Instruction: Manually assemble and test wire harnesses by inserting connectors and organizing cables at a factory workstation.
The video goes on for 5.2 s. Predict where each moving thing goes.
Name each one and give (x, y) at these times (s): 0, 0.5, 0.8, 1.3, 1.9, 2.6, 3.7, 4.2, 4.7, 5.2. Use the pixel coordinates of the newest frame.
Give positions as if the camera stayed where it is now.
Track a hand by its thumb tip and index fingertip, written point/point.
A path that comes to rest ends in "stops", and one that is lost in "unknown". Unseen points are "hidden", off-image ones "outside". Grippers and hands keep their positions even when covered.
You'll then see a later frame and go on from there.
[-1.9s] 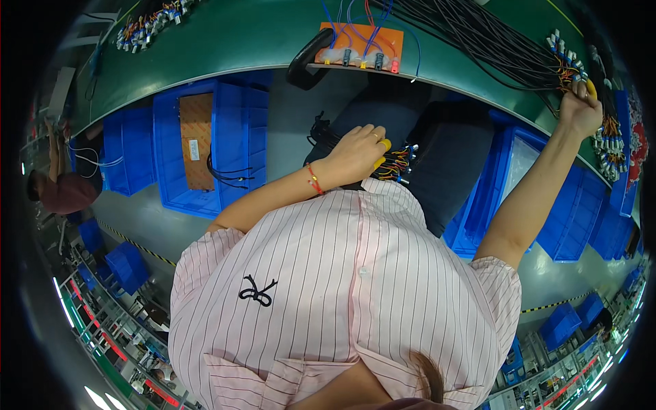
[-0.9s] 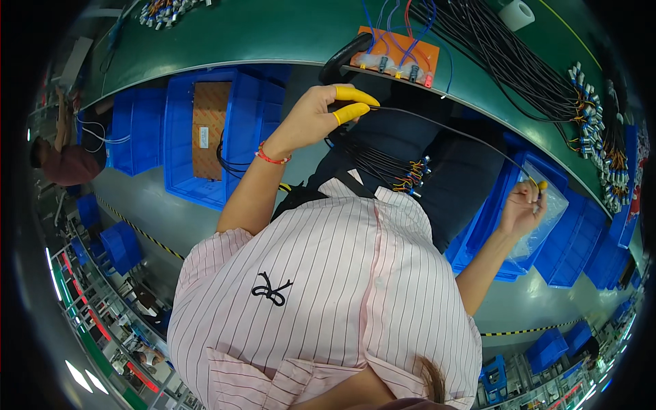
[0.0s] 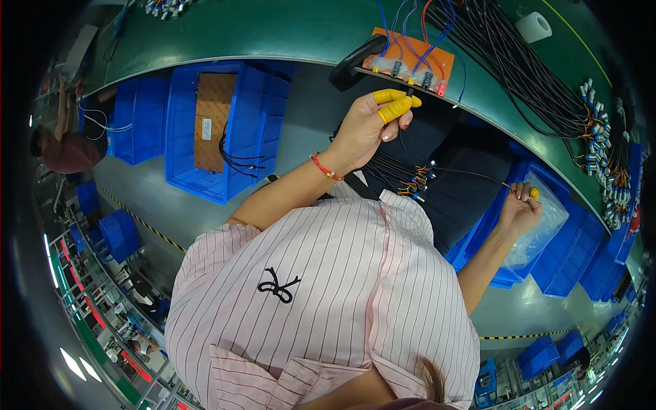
black cable with connectors: (436, 169) (430, 175) (430, 176) (433, 176) (455, 200) (516, 97) hidden hidden hidden hidden
black cable with connectors: hidden hidden hidden hidden hidden hidden (459, 141) (473, 133) (440, 170) (439, 175)
left hand: (401, 102)/(416, 104) (395, 96)/(413, 98) (396, 92)/(411, 94) (405, 81)/(420, 94) (416, 137)/(422, 159) (408, 149)/(415, 144) (388, 119)/(393, 117) (386, 101)/(408, 90) (382, 92)/(410, 102) (400, 96)/(417, 107)
right hand: (534, 200)/(532, 196) (532, 197)/(529, 195) (530, 194)/(528, 192) (531, 196)/(530, 197) (548, 216)/(546, 214) (608, 168)/(609, 152) (531, 189)/(523, 185) (544, 216)/(544, 207) (540, 208)/(539, 205) (538, 206)/(537, 204)

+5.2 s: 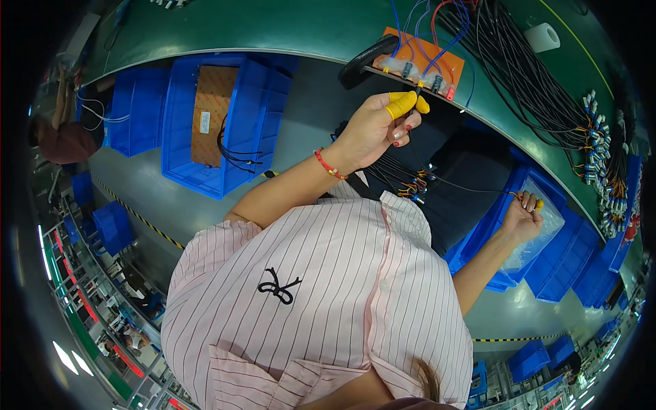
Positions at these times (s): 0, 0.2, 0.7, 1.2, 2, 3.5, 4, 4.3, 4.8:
black cable with connectors: (441, 178) (441, 179) (441, 177) (445, 179) (530, 123) hidden hidden hidden hidden
black cable with connectors: hidden hidden hidden hidden hidden (476, 149) (444, 181) (432, 186) (429, 184)
left hand: (408, 98)/(424, 110) (409, 97)/(425, 106) (411, 93)/(426, 99) (414, 87)/(428, 103) (496, 92)/(504, 60) (392, 115)/(403, 104) (404, 102)/(423, 100) (412, 107)/(423, 106) (415, 101)/(421, 102)
right hand: (536, 213)/(535, 210) (535, 213)/(535, 207) (534, 208)/(533, 203) (535, 214)/(534, 215) (606, 210)/(610, 199) (557, 218)/(554, 209) (535, 220)/(532, 209) (531, 207)/(528, 201) (527, 204)/(523, 192)

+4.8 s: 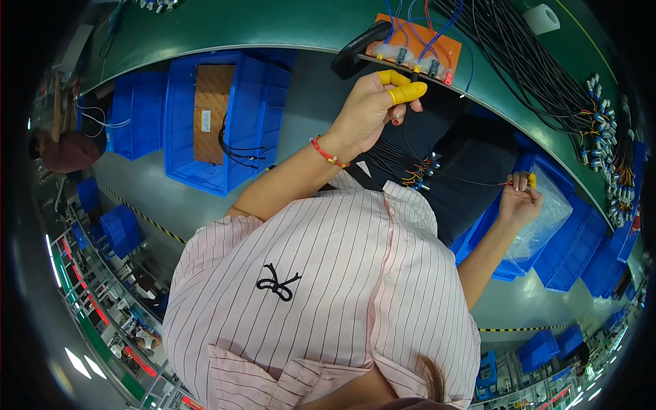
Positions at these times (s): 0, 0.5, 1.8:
left hand: (413, 88)/(419, 88) (407, 85)/(419, 87) (407, 71)/(425, 80)
right hand: (534, 191)/(530, 179) (533, 191)/(530, 181) (535, 196)/(532, 194)

